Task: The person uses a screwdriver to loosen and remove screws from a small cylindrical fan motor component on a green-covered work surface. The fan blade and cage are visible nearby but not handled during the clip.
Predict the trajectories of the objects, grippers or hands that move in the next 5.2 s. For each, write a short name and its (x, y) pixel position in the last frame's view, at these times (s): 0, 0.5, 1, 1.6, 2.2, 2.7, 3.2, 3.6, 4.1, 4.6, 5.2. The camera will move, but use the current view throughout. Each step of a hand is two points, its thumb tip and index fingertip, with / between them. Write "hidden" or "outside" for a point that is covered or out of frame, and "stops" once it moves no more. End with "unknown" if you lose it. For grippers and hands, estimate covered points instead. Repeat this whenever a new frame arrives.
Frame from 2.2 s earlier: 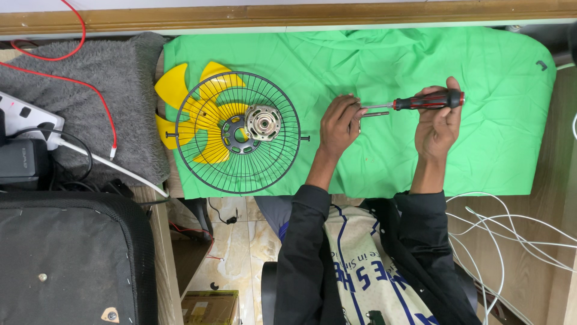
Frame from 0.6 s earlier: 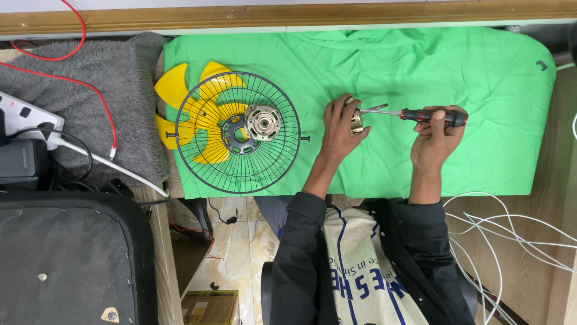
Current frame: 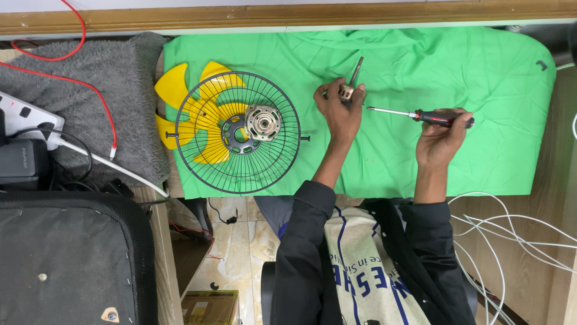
red and black screwdriver: (422, 116) (401, 115) (395, 112) (402, 105) (416, 102) (414, 78) (392, 68) (406, 62) (409, 84) stops
small metal fan motor with shaft: (342, 95) (356, 103) (349, 97) (343, 100) stops
left hand: (362, 91)/(344, 81) (347, 120)/(354, 89) (363, 111)/(340, 90) (359, 112)/(345, 94) (359, 103)/(356, 91) (370, 112)/(358, 91) (364, 105)/(358, 94) (364, 105)/(360, 88) (363, 106)/(360, 90) (363, 105)/(359, 91) (365, 107)/(364, 88)
right hand: (471, 117)/(455, 113) (444, 115)/(431, 112) (434, 107)/(427, 97) (437, 111)/(442, 96) (443, 105)/(468, 86) (433, 72)/(454, 48) (400, 59)/(416, 38) (425, 48)/(437, 26) (425, 82)/(443, 65) (436, 86)/(454, 68) (424, 87)/(447, 65)

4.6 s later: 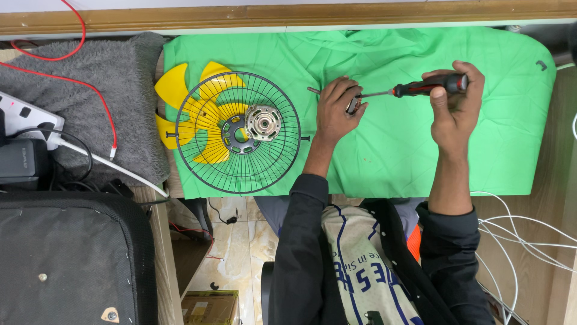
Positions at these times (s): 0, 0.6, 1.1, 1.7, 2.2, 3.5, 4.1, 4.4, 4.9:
left hand: (364, 106)/(359, 91) (366, 108)/(364, 88) (364, 102)/(364, 93) (363, 98)/(366, 91) (359, 101)/(374, 85) (360, 114)/(358, 101) stops
right hand: (436, 86)/(454, 69) (425, 88)/(448, 65) (411, 84)/(434, 65) (412, 89)/(433, 58) (415, 86)/(447, 51) (426, 88)/(459, 66) (433, 99)/(457, 70) (417, 95)/(443, 72) (420, 97)/(448, 77)

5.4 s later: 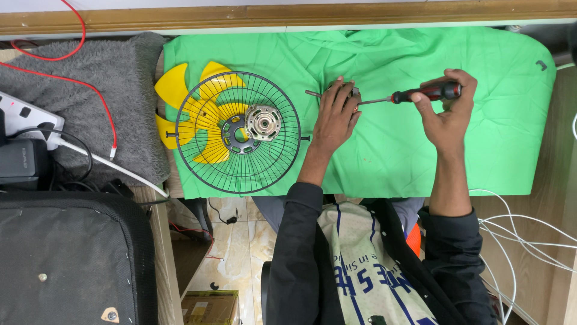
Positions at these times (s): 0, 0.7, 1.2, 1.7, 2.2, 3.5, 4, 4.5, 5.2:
right hand: (415, 96)/(447, 75) (420, 101)/(446, 71) (425, 103)/(445, 80) (419, 104)/(442, 75) (419, 105)/(442, 78) (409, 100)/(436, 78) (415, 106)/(432, 88) (412, 106)/(431, 88) (411, 109)/(431, 92)

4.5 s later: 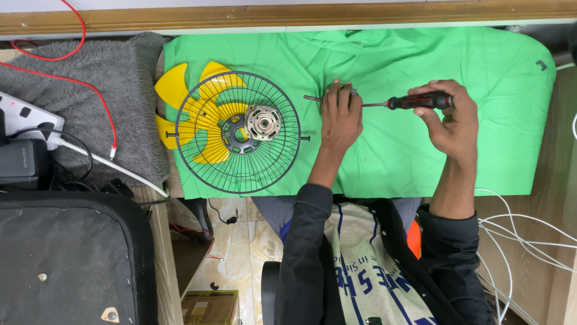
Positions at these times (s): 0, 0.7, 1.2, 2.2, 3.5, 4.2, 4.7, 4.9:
right hand: (412, 106)/(431, 87) (411, 108)/(431, 92) (407, 105)/(431, 90) (415, 109)/(440, 83) (413, 99)/(449, 71) (414, 95)/(445, 79) (409, 98)/(439, 78) (414, 108)/(437, 82)

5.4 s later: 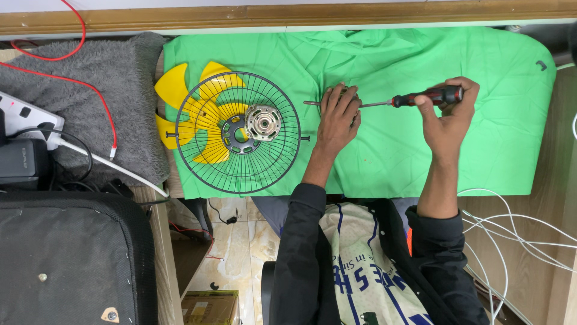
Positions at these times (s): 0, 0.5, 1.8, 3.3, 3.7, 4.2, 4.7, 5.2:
right hand: (415, 98)/(448, 81) (410, 98)/(446, 75) (405, 101)/(443, 78) (407, 99)/(445, 81) (406, 101)/(443, 84) (402, 103)/(436, 88) (413, 105)/(436, 80) (405, 110)/(444, 79)

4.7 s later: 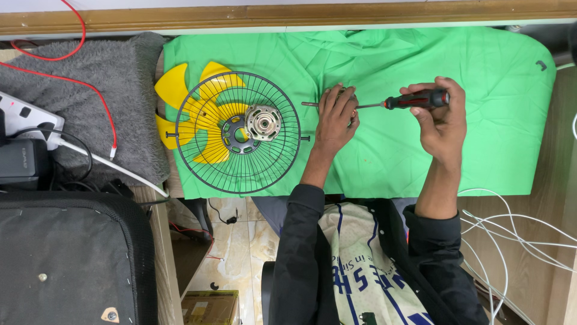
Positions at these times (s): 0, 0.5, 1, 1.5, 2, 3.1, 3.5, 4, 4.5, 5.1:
right hand: (412, 105)/(436, 80) (404, 110)/(444, 79) (409, 100)/(444, 81) (409, 113)/(435, 91) (413, 116)/(446, 81) (407, 116)/(441, 83) (411, 105)/(446, 91) (411, 105)/(446, 83) (418, 112)/(447, 86) (421, 118)/(440, 91)

